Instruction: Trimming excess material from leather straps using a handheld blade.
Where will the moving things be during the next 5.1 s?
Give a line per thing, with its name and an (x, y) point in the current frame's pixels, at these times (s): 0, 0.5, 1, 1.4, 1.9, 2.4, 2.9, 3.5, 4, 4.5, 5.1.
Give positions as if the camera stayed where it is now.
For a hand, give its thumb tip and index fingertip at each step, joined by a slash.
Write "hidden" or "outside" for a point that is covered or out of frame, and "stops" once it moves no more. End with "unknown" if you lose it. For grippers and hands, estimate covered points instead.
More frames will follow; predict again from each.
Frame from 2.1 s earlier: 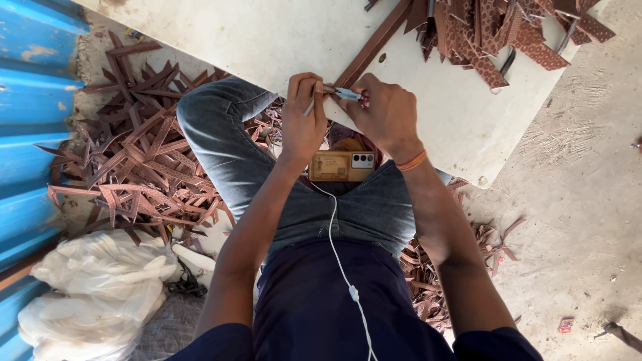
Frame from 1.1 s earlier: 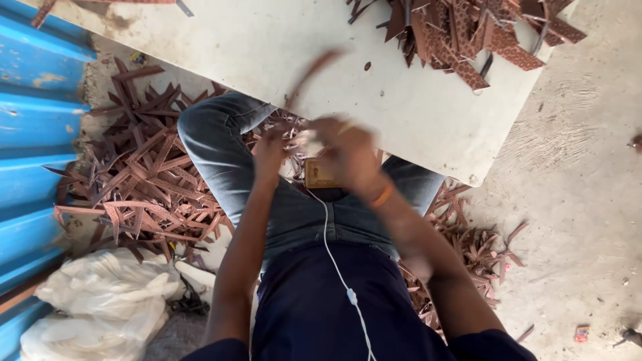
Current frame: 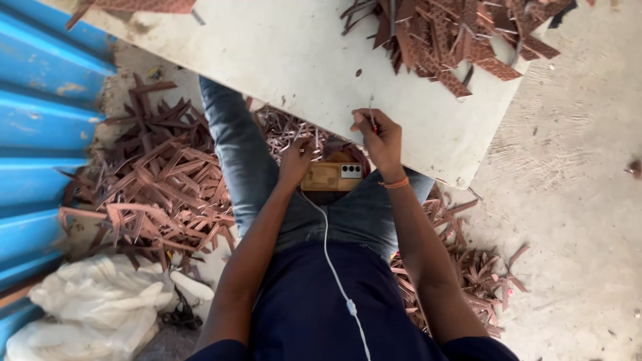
red-handled metal thread snips: (372, 118) (386, 112) (390, 117) (388, 110) (379, 120) (345, 95) (342, 87) (325, 101) (312, 97) (316, 97) (311, 93)
V-shaped brown leather strap: hidden hidden hidden (271, 51) (282, 58) (270, 58) (270, 60) (277, 58) stops
left hand: (311, 144)/(309, 137) (345, 103)/(346, 101) outside (273, 67)/(274, 70) (299, 91)/(307, 91) (294, 93)/(291, 88) (300, 99)/(298, 90) (297, 90)/(298, 90) (301, 88)/(301, 90) (294, 87)/(299, 89) (300, 111)/(304, 98)
right hand: (359, 115)/(355, 114) (381, 106)/(362, 108) (385, 109)/(365, 111) (383, 104)/(363, 107) (362, 108)/(359, 104) (344, 92)/(339, 75) (321, 91)/(326, 83) (311, 98)/(315, 83) (312, 98)/(312, 91) (318, 97)/(316, 89) (311, 93)/(311, 86)

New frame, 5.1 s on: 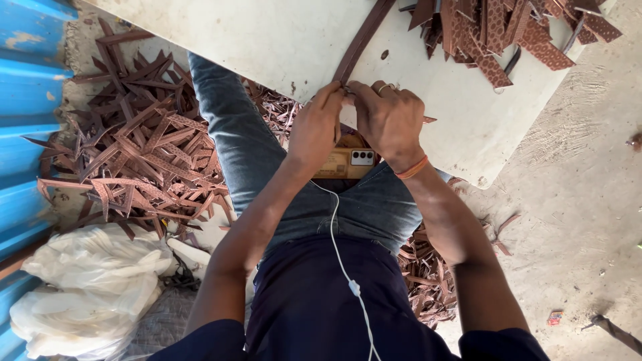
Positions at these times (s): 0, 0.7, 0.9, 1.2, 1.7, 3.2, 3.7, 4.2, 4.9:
red-handled metal thread snips: (353, 92) (354, 97) (352, 95) (357, 98) (354, 97) (353, 114) (473, 116) (460, 122) (460, 117)
V-shaped brown leather strap: (347, 66) (347, 69) (346, 70) (346, 71) (343, 70) (155, 177) hidden hidden hidden
left hand: (335, 109)/(340, 94) (327, 88)/(333, 86) (327, 85)/(331, 85) (323, 84)/(330, 90) (320, 96)/(323, 92) (318, 139)/(317, 145) (434, 49)/(432, 43) unknown
right hand: (354, 92)/(354, 84) (354, 97)/(357, 94) (351, 96)/(356, 98) (355, 100)/(361, 90) (349, 97)/(352, 92) (341, 122)/(336, 102) (460, 104)/(447, 102) (450, 108)/(440, 106) (450, 103)/(438, 100)

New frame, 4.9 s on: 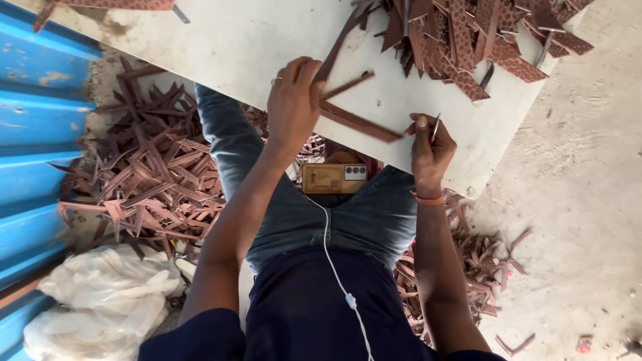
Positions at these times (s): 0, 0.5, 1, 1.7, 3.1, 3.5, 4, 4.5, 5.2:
red-handled metal thread snips: (434, 130) (360, 99) (343, 123) (344, 116) (336, 111) (338, 115) stops
V-shaped brown leather strap: (326, 95) (320, 90) (328, 81) (328, 84) (327, 88) stops
left hand: (321, 85)/(318, 69) (320, 110)/(318, 93) (316, 122)/(325, 96) (316, 102)/(319, 100) (324, 126)/(324, 113) (314, 111)/(316, 108) (315, 111)/(317, 106) (311, 111)/(315, 108) (311, 117)/(315, 110)
right hand: (424, 117)/(414, 115) (362, 96)/(361, 77) (319, 124)/(322, 119) (336, 114)/(342, 100) (337, 110)/(338, 102) (341, 116)/(340, 106) (340, 113)/(341, 111) stops

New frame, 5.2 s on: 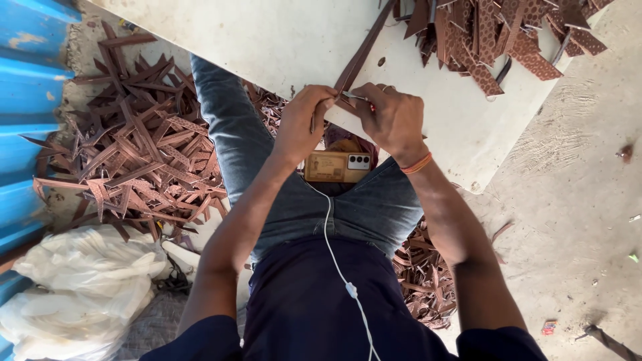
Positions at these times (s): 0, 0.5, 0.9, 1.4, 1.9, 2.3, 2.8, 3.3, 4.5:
red-handled metal thread snips: (358, 99) (352, 100) (351, 100) (349, 102) (352, 106) (347, 104) (355, 100) (273, 144) (384, 63)
V-shaped brown leather strap: (350, 72) (349, 75) (347, 76) (346, 76) (343, 78) (346, 78) (350, 74) (284, 88) hidden
thin leather offcut strip: hidden hidden hidden (304, 105) (314, 101) (308, 96) (242, 93) hidden hidden
left hand: (329, 100)/(332, 93) (324, 94)/(325, 93) (322, 91)/(326, 93) (326, 123)/(328, 112) (312, 97)/(313, 98) (305, 91)/(313, 101) (226, 105)/(242, 103) (289, 124)/(297, 124) (299, 126)/(301, 124)
right hand: (354, 97)/(358, 96) (351, 102)/(355, 101) (352, 102)/(355, 93) (345, 102)/(352, 98) (347, 105)/(355, 99) (343, 105)/(352, 101) (347, 111)/(357, 94) (288, 149)/(287, 119) (413, 40)/(387, 49)

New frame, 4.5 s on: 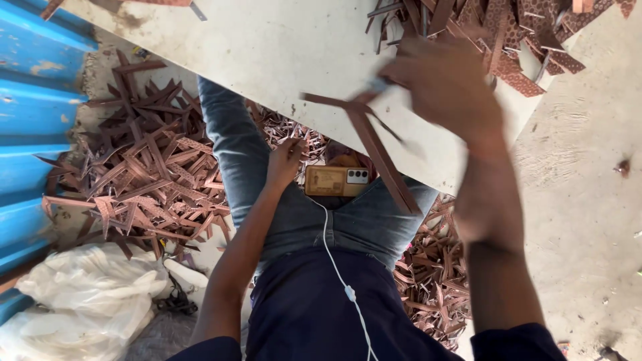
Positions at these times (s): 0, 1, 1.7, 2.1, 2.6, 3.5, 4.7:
red-handled metal thread snips: (379, 85) (372, 117) (388, 125) (366, 117) (358, 112) (363, 114) (360, 117)
V-shaped brown leather strap: (358, 108) (355, 90) (356, 89) (356, 89) (354, 86) (358, 89) (361, 91)
left hand: (302, 144)/(304, 141) (346, 115)/(342, 106) (345, 108)/(343, 106) (346, 109)/(342, 106) (341, 113)/(340, 107) (343, 113)/(343, 106) (337, 107)/(339, 105)
right hand: (405, 65)/(382, 73) (374, 125)/(373, 112) (368, 118)/(373, 99) (364, 117)/(369, 109) (360, 113)/(364, 110) (366, 114)/(366, 109) (358, 119)/(362, 116)

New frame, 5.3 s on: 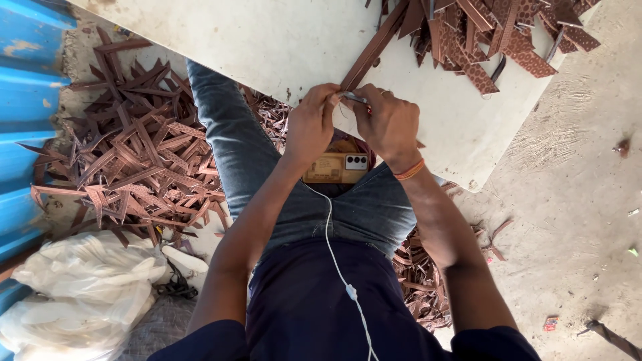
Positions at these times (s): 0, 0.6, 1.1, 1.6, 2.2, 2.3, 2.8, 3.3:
left hand: (335, 94)/(336, 88) (330, 88)/(330, 89) (326, 82)/(329, 90) (326, 79)/(328, 87) (327, 97)/(328, 94) (318, 92)/(324, 90) (315, 89)/(323, 88) (313, 87)/(322, 90)

